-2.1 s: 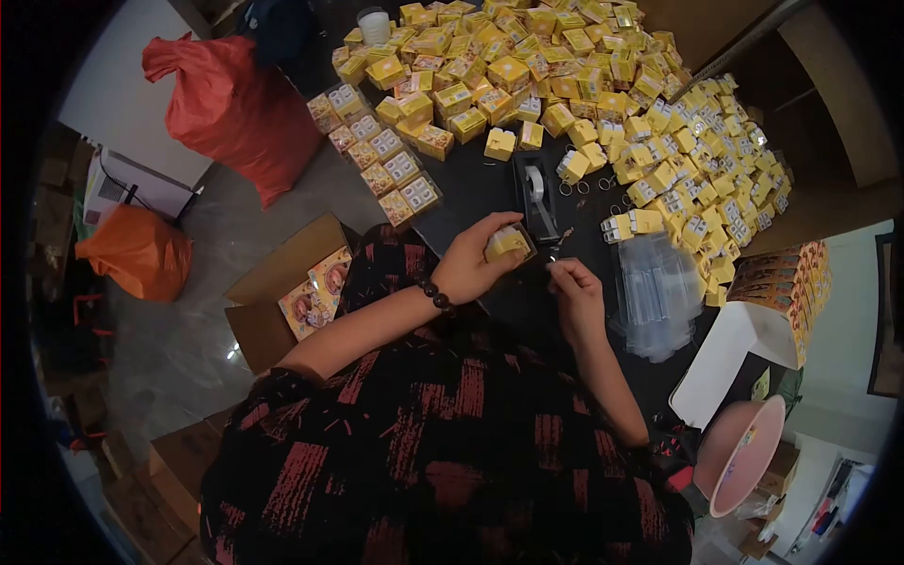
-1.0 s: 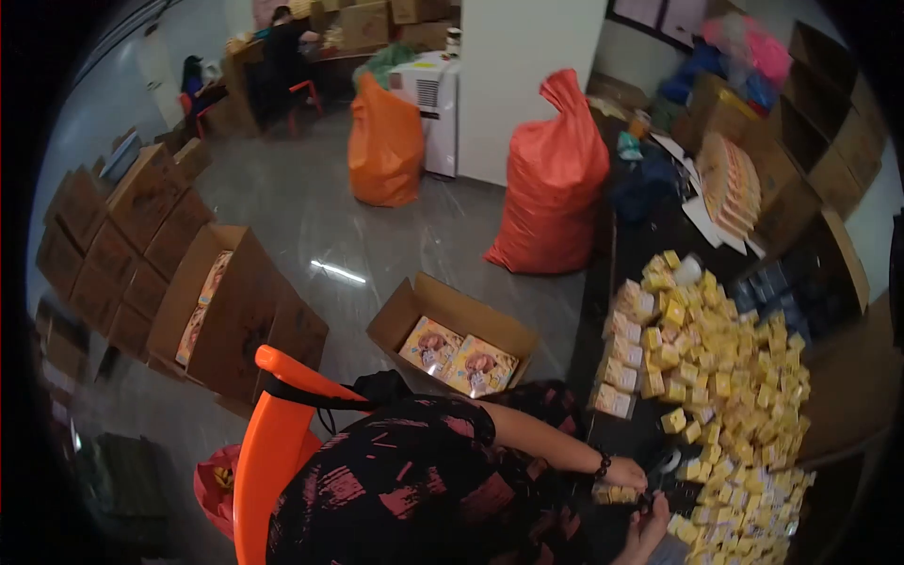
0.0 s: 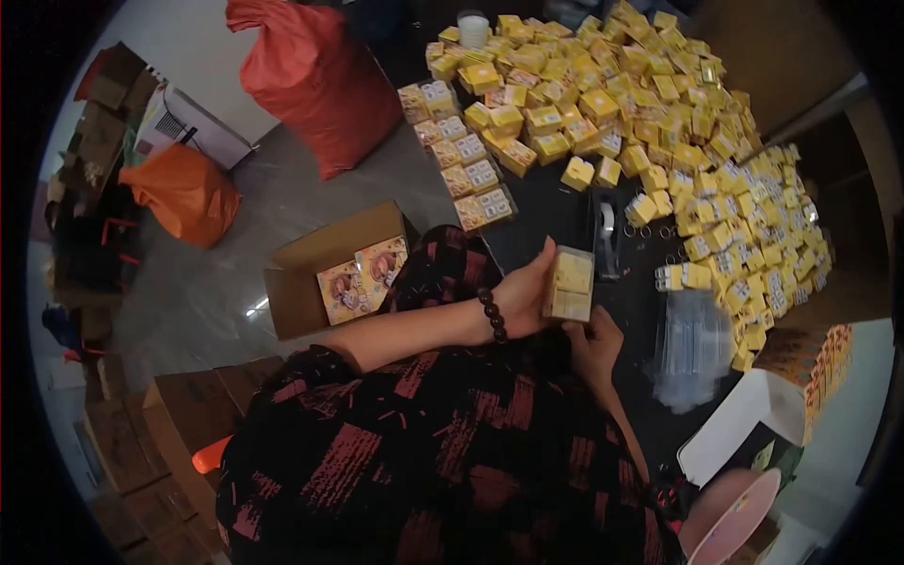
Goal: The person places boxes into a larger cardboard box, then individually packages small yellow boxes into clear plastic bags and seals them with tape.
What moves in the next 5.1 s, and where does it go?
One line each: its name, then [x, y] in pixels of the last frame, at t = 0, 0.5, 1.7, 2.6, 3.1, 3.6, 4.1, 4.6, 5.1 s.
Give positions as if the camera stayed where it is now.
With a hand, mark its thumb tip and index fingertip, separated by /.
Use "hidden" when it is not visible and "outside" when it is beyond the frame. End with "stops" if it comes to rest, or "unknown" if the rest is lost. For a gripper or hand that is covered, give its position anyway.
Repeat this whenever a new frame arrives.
clear plastic pack with yellow contents: [571, 284] [431, 66] [423, 79] stops
clear plastic packaging sleeve: hidden hidden hidden [560, 355] [533, 358] [530, 365] [545, 353] [508, 310] hidden
left hand: [549, 239]/[586, 265] [440, 74]/[435, 43] [593, 322]/[611, 293] [534, 376]/[521, 361] [527, 352]/[511, 343] [529, 349]/[538, 351] [518, 334]/[531, 339] [498, 310]/[513, 313] [482, 300]/[491, 291]
right hand: [568, 313]/[572, 323] [567, 312]/[571, 316] [665, 280]/[681, 260] [593, 351]/[615, 312] [544, 367]/[561, 322] [502, 373]/[510, 320] outside [678, 545]/[552, 548] [409, 275]/[403, 239]

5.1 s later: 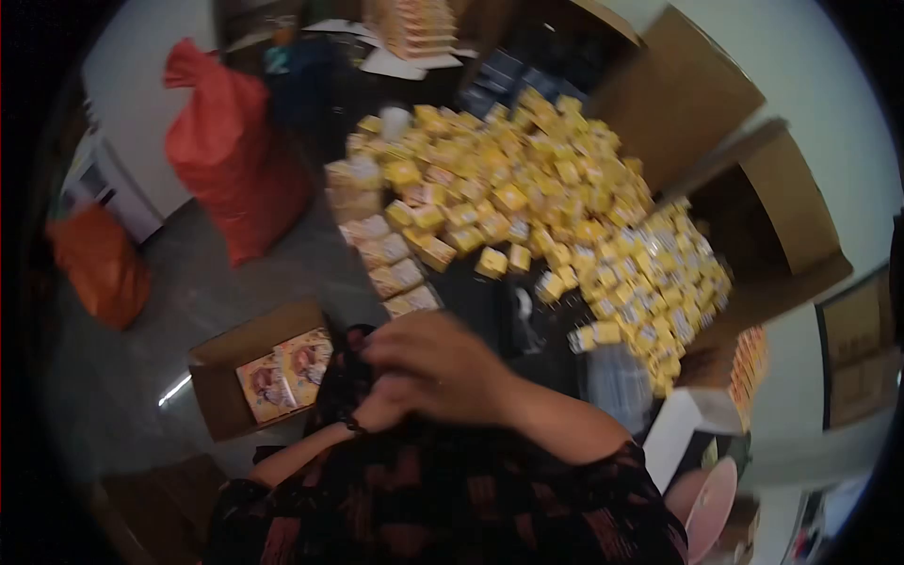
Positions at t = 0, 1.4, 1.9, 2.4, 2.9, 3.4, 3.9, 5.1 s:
clear plastic packaging sleeve: hidden [364, 292] [386, 277] [386, 294] [394, 312] [440, 340] [464, 347] [428, 365]
small yellow printed box: [520, 258] [395, 331] [420, 314] [420, 297] [433, 284] [448, 361] [492, 350] [429, 386]
left hand: [423, 390]/[428, 380] [377, 334]/[356, 276] [411, 340]/[375, 272] [405, 350]/[369, 288] [395, 333]/[396, 297] [419, 357]/[421, 313] [401, 381]/[391, 338] [430, 387]/[417, 344]
right hand: [389, 386]/[380, 356] [415, 330]/[396, 288] [411, 357]/[414, 282] [425, 309]/[431, 264] [444, 302]/[445, 269] [447, 348]/[454, 321] [413, 344]/[407, 326] [451, 329]/[446, 323]

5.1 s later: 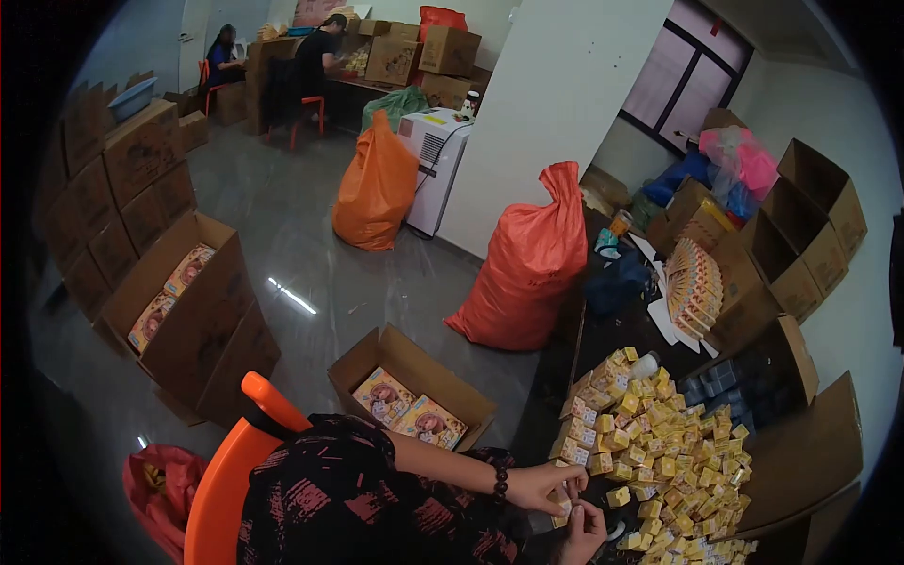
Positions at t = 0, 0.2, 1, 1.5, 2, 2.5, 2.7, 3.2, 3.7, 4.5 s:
clear plastic packaging sleeve: [568, 506] [567, 507] [574, 547] [566, 558] [561, 559] [576, 564] [568, 562] [514, 534] [552, 515] [578, 544]
small yellow printed box: [561, 514] [562, 515] [575, 548] [573, 557] [570, 558] [583, 564] [572, 561] [515, 530] [539, 516] [558, 539]
yellow keychain toy with white keys: [631, 541] [631, 541] [631, 541] [631, 541] [631, 541] [631, 541] [631, 541] [630, 538] [624, 554] [575, 546]
left hand: [563, 515]/[581, 489] [564, 514]/[584, 492] [572, 546]/[584, 540] [573, 558]/[581, 553] [568, 559]/[581, 554] outside outside/[580, 564] [512, 530]/[535, 525] [524, 523]/[552, 505] [549, 559]/[593, 538]
right hand: [597, 499]/[596, 495] [590, 497]/[587, 495] [582, 555]/[584, 548] [601, 559]/[597, 558] outside outside outside [623, 542]/[649, 530] [634, 559]/[650, 546] [579, 556]/[590, 556]

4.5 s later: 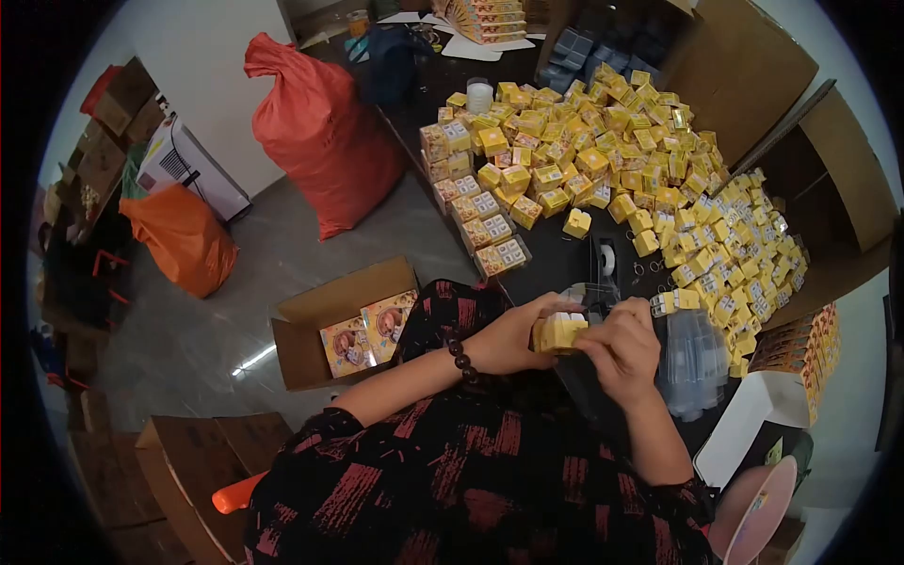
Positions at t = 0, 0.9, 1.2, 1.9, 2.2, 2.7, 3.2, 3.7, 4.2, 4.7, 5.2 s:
clear plastic packaging sleeve: [568, 323] [540, 340] [546, 325] [584, 328] [583, 332] [585, 330] [590, 313] [578, 322] [568, 299] [454, 153] [449, 121]
small yellow printed box: [542, 338] [534, 361] [542, 345] [576, 337] [572, 343] [576, 343] [576, 318] [577, 344] [570, 320] [445, 174] hidden
yellow keychain toy with white keys: [566, 331] [544, 327] [545, 319] [589, 325] [589, 328] [586, 327] [590, 310] [576, 310] [565, 285] [457, 144] [455, 119]
left hand: [556, 365]/[577, 304] [544, 336]/[561, 312] [554, 341]/[565, 304] [592, 315]/[603, 298] [597, 316]/[605, 303] [599, 314]/[602, 302] [593, 328]/[602, 291] [568, 281]/[592, 292] [538, 255]/[584, 276] [476, 167]/[456, 130] [454, 139]/[448, 101]
right hand: [576, 344]/[585, 337] [552, 340]/[573, 335] [567, 320]/[567, 304] [619, 306]/[620, 302] [620, 298]/[620, 299] [616, 321]/[613, 325] [614, 328]/[608, 332] [588, 332]/[593, 340] [592, 346]/[595, 329] [727, 396]/[695, 397] [699, 316]/[659, 295]

